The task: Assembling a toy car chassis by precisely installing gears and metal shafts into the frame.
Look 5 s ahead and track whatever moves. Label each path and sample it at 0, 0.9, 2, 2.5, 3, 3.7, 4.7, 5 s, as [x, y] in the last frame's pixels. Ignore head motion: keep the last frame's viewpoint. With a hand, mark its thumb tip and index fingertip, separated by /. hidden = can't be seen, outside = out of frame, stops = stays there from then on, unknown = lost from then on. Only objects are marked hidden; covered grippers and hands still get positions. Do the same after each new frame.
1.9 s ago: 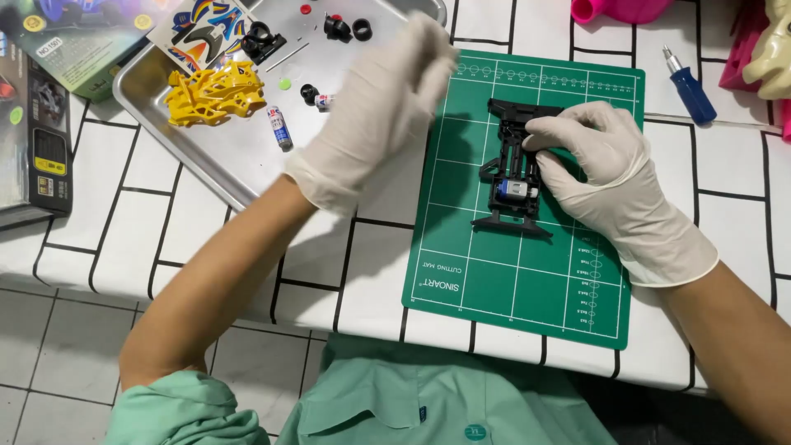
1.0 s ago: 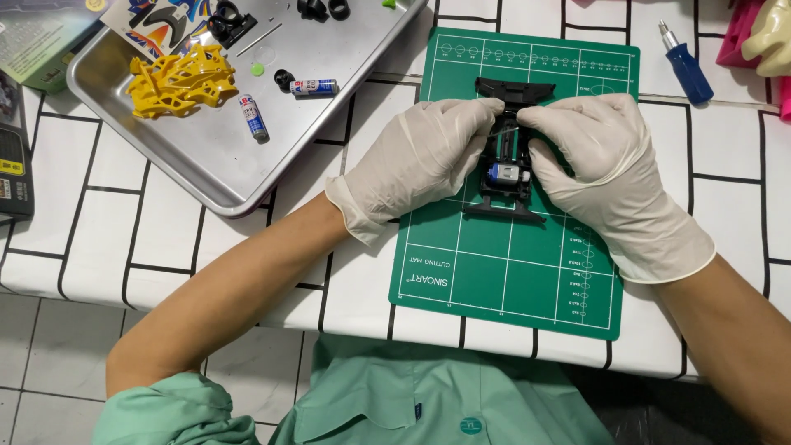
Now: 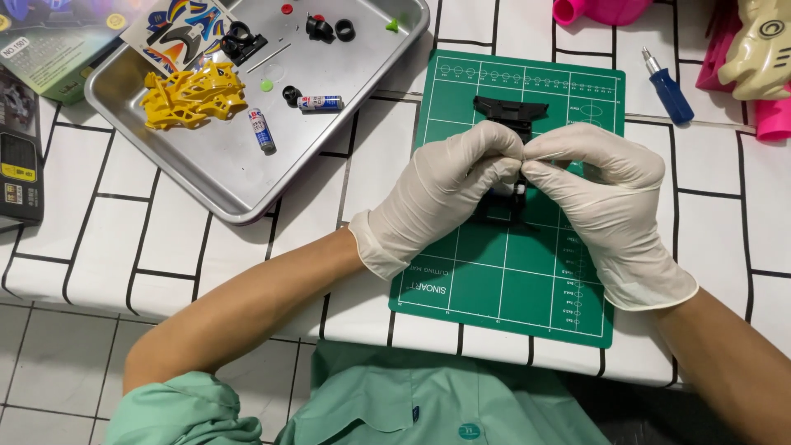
thin metal axle shaft: [517, 143] [543, 155] [545, 141] [543, 144] [530, 150] [524, 157] [528, 170] [528, 175]
black wheel hub: hidden hidden outside [500, 122] [510, 143] [513, 153] [522, 164] [523, 165]
left hand: [516, 164]/[518, 163] outside/[248, 5] outside [500, 136]/[512, 103] [505, 156]/[525, 127] [523, 164]/[533, 131] [531, 172]/[548, 137] [531, 174]/[548, 139]
right hand: [521, 163]/[527, 155] [548, 148]/[555, 148] [554, 143]/[556, 140] [551, 148]/[554, 143] [546, 160]/[541, 152] [545, 160]/[532, 162] [546, 176]/[521, 176] [545, 182]/[521, 184]

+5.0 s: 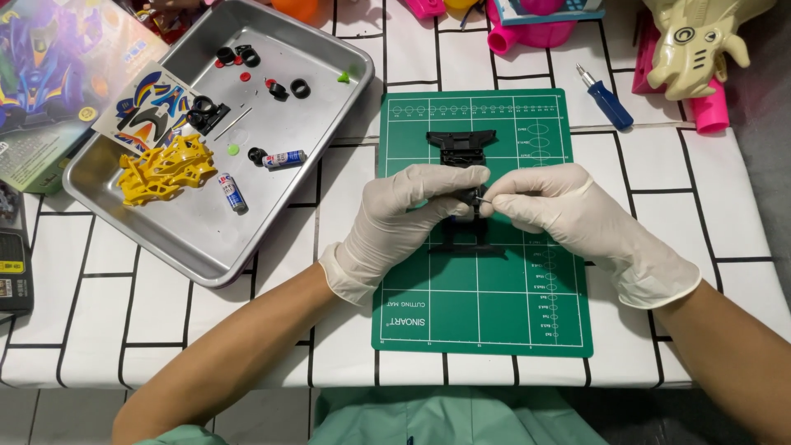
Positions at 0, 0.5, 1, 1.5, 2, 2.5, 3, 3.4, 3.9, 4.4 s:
black wheel hub: [470, 197] [470, 201] [470, 204] [471, 206] [470, 204] [469, 211] [469, 206] [470, 213] [469, 217] [473, 219]
left hand: [480, 203]/[487, 170] [469, 212]/[488, 185] [468, 207]/[482, 176] [475, 211]/[497, 182] [472, 214]/[480, 179] [469, 211]/[487, 186] [469, 214]/[476, 178] [470, 209]/[481, 178] [472, 233]/[475, 186] [469, 211]/[486, 210]
right hand: [500, 205]/[478, 210] [493, 207]/[476, 213] [505, 195]/[478, 192] [495, 208]/[476, 212] [497, 203]/[474, 198] [493, 205]/[471, 204] [503, 202]/[479, 200] [489, 208]/[473, 210] [506, 206]/[484, 212] [492, 213]/[475, 210]

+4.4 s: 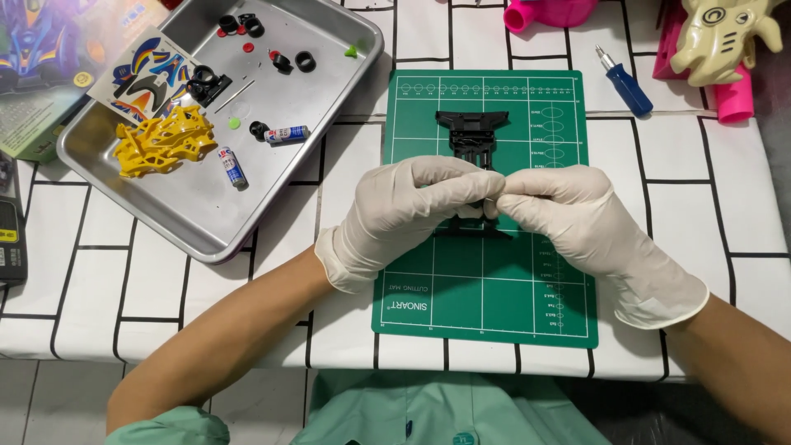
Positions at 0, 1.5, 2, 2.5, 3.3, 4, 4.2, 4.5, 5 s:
black wheel hub: [480, 203] [480, 190] [480, 208] [482, 204] [490, 187] [496, 173] [491, 175] [496, 171] [491, 188]
black rubber tire: [305, 62] [305, 62] [305, 62] [305, 62] [305, 62] [305, 62] [308, 58] [363, 43] [468, 191]
left hand: [477, 193]/[494, 193] [487, 207]/[488, 171] [487, 216]/[496, 186] [495, 225]/[493, 184] [484, 208]/[494, 168] [309, 60]/[305, 36] [301, 67]/[306, 53] [364, 69]/[387, 45] [475, 203]/[486, 159]
right hand: [500, 197]/[482, 193] [496, 187]/[484, 187] [496, 205]/[476, 206] [502, 196]/[486, 201] [492, 204]/[478, 203] [507, 183]/[497, 176] [502, 188]/[495, 179] [505, 183]/[502, 172] [503, 190]/[493, 190]

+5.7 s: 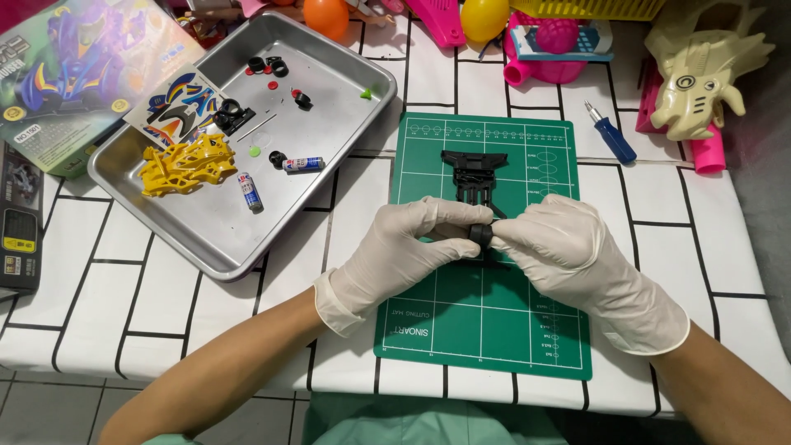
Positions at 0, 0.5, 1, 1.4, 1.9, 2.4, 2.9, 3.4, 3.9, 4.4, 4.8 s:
left hand: [484, 251]/[490, 208] [478, 245]/[481, 205] [480, 255]/[484, 214] [478, 251]/[480, 210] [481, 254]/[483, 216] [480, 252]/[484, 217] [484, 253]/[485, 218] [482, 255]/[482, 221] [480, 248]/[480, 208] [478, 257]/[473, 225] [477, 256]/[471, 229]

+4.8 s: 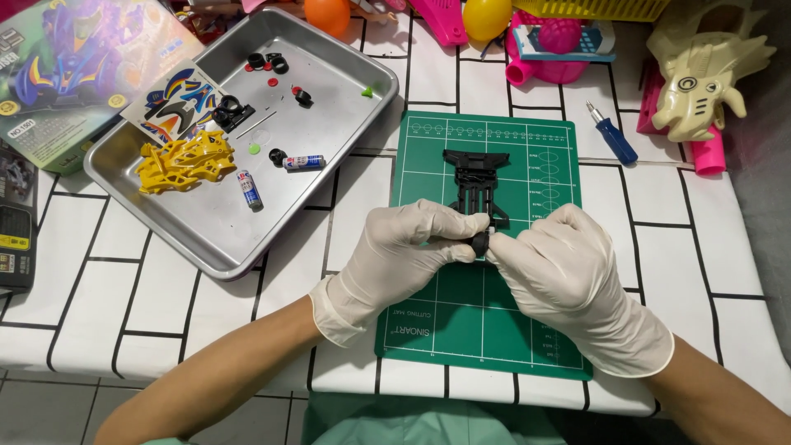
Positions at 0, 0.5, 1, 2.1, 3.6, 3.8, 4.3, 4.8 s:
left hand: [480, 256]/[474, 229] [484, 265]/[475, 236] [485, 264]/[475, 236] [493, 252]/[498, 210] [479, 249]/[478, 215] [473, 251]/[430, 240] [483, 252]/[498, 210] [475, 242]/[487, 208]
right hand: [498, 234]/[485, 246] [494, 236]/[480, 249] [495, 238]/[478, 251] [494, 238]/[487, 243] [499, 236]/[497, 234] [498, 238]/[500, 246] [501, 242]/[502, 241] [502, 232]/[499, 229]

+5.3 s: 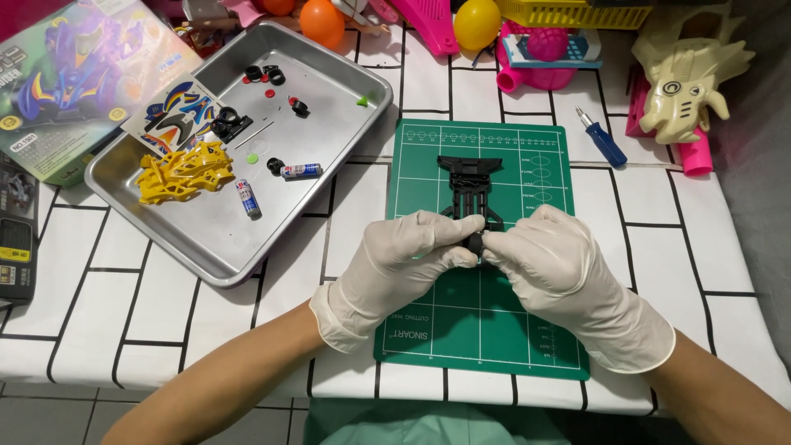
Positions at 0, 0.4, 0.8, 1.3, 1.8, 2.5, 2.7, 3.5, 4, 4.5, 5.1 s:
thin metal axle shaft: hidden hidden hidden hidden hidden [484, 230] [488, 221] [544, 167] stops
black wheel hub: [476, 242] [476, 241] [477, 239] [475, 241] [476, 243] [471, 227] [464, 216] [537, 173] stops
black rubber tire: [475, 242] [475, 241] [475, 239] [475, 241] [476, 243] [470, 227] [462, 216] [537, 173] stops
left hand: [482, 255]/[480, 218] [483, 256]/[488, 225] [482, 252]/[482, 216] [481, 254]/[481, 218] [480, 254]/[481, 218] [478, 241]/[479, 203] [469, 236]/[469, 198] [455, 223]/[460, 190] [454, 221]/[460, 194] [454, 217]/[455, 213] [355, 123]/[363, 131]
right hand: [493, 242]/[477, 245] [498, 235]/[484, 245] [498, 233]/[481, 242] [493, 235]/[477, 239] [492, 238]/[478, 245] [496, 224]/[486, 225] [502, 218]/[502, 215] [548, 155]/[553, 162] [542, 155]/[545, 159] [545, 154]/[556, 139] [565, 154]/[583, 132]

